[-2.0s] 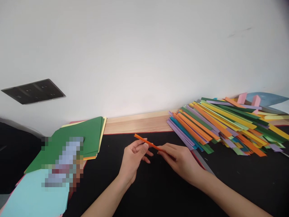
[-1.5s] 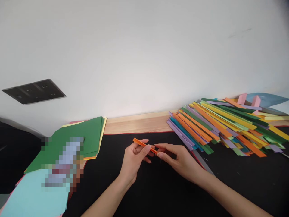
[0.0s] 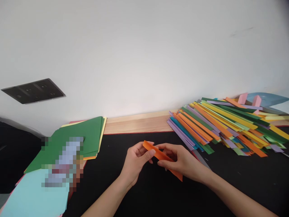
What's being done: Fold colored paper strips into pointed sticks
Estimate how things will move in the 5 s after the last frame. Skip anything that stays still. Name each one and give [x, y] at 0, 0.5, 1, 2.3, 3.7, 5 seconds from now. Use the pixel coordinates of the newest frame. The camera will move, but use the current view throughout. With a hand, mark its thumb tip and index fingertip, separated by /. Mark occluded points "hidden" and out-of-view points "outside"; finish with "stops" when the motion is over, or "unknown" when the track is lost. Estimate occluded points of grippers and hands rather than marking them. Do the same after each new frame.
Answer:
folded orange paper strip: [163, 158] [166, 165] [167, 163] [167, 162] [169, 159] [148, 144]
left hand: [156, 150]/[155, 144] [158, 152]/[157, 152] [156, 149]/[157, 154] [157, 150]/[157, 155] [159, 153]/[158, 158] [144, 141]/[149, 142]
right hand: [158, 164]/[152, 150] [155, 164]/[151, 151] [155, 166]/[151, 156] [156, 164]/[153, 162] [158, 160]/[159, 166] [159, 152]/[163, 145]

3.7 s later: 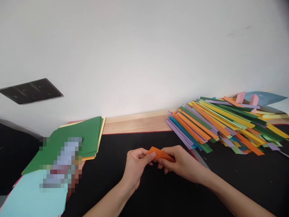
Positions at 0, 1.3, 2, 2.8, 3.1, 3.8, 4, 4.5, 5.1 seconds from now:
folded orange paper strip: [168, 159] [147, 144] [144, 144] [144, 143] [144, 143] [144, 145] [146, 146] [147, 148] [145, 146]
left hand: [158, 153]/[157, 157] [143, 141]/[148, 142] [142, 140]/[148, 140] [142, 140]/[150, 143] [142, 140]/[150, 143] [148, 146]/[150, 147] [150, 148]/[152, 149] [154, 150]/[152, 150] [152, 147]/[150, 147]
right hand: [157, 160]/[157, 166] [158, 152]/[162, 144] [159, 146]/[160, 150] [159, 145]/[162, 149] [159, 144]/[162, 149] [158, 148]/[161, 137] [156, 151]/[158, 140] [156, 153]/[157, 146] [158, 151]/[157, 146]

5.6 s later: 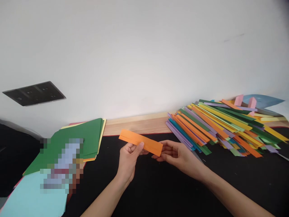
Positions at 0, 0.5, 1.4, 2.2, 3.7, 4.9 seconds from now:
folded orange paper strip: [141, 142] [159, 167] [160, 170] [160, 156] [157, 155] [159, 157]
left hand: [145, 143]/[146, 142] [161, 161]/[158, 170] [160, 164]/[157, 174] [150, 148]/[146, 137] [153, 151]/[150, 149] [151, 148]/[152, 149]
right hand: [158, 155]/[154, 147] [155, 160]/[152, 156] [161, 154]/[158, 153] [163, 147]/[164, 155] [153, 163]/[154, 155] [152, 160]/[155, 163]

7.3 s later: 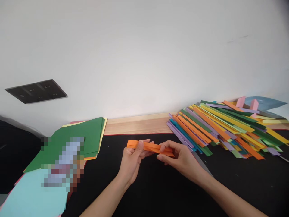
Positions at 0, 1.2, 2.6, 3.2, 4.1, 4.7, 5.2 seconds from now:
folded orange paper strip: [151, 148] [147, 145] [148, 147] [155, 154] [162, 159] [159, 157] [157, 159]
left hand: [144, 141]/[150, 141] [140, 140]/[146, 140] [148, 144]/[148, 142] [147, 143]/[151, 143] [144, 139]/[155, 143] [155, 153]/[154, 146] [154, 152]/[153, 152]
right hand: [157, 156]/[161, 153] [160, 149]/[168, 151] [160, 156]/[157, 145] [160, 161]/[160, 161] [162, 166]/[157, 165] [158, 157]/[159, 166] [156, 164]/[155, 172]

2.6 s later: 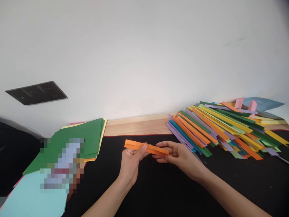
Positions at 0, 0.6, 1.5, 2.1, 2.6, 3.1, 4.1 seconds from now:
folded orange paper strip: [147, 148] [155, 155] [162, 160] [158, 158] [157, 160] [153, 154] [156, 155]
left hand: [147, 145]/[148, 144] [146, 144]/[151, 144] [144, 140]/[155, 144] [154, 154]/[154, 147] [154, 153]/[152, 153] [145, 146]/[143, 146] [151, 152]/[149, 150]
right hand: [160, 157]/[157, 146] [159, 162]/[160, 162] [162, 167]/[156, 166] [158, 158]/[159, 167] [155, 165]/[155, 173] [156, 160]/[157, 155] [158, 160]/[162, 158]

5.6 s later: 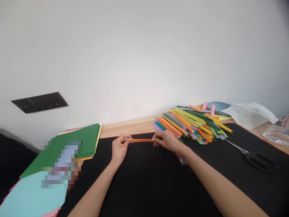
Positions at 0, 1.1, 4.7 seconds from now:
pile of colored paper strips: [191, 124] [191, 124] [182, 124]
left hand: [133, 139]/[131, 138] [135, 142]/[137, 147] [162, 119]/[163, 124]
right hand: [152, 140]/[154, 144] [152, 141]/[151, 143] [173, 117]/[181, 118]

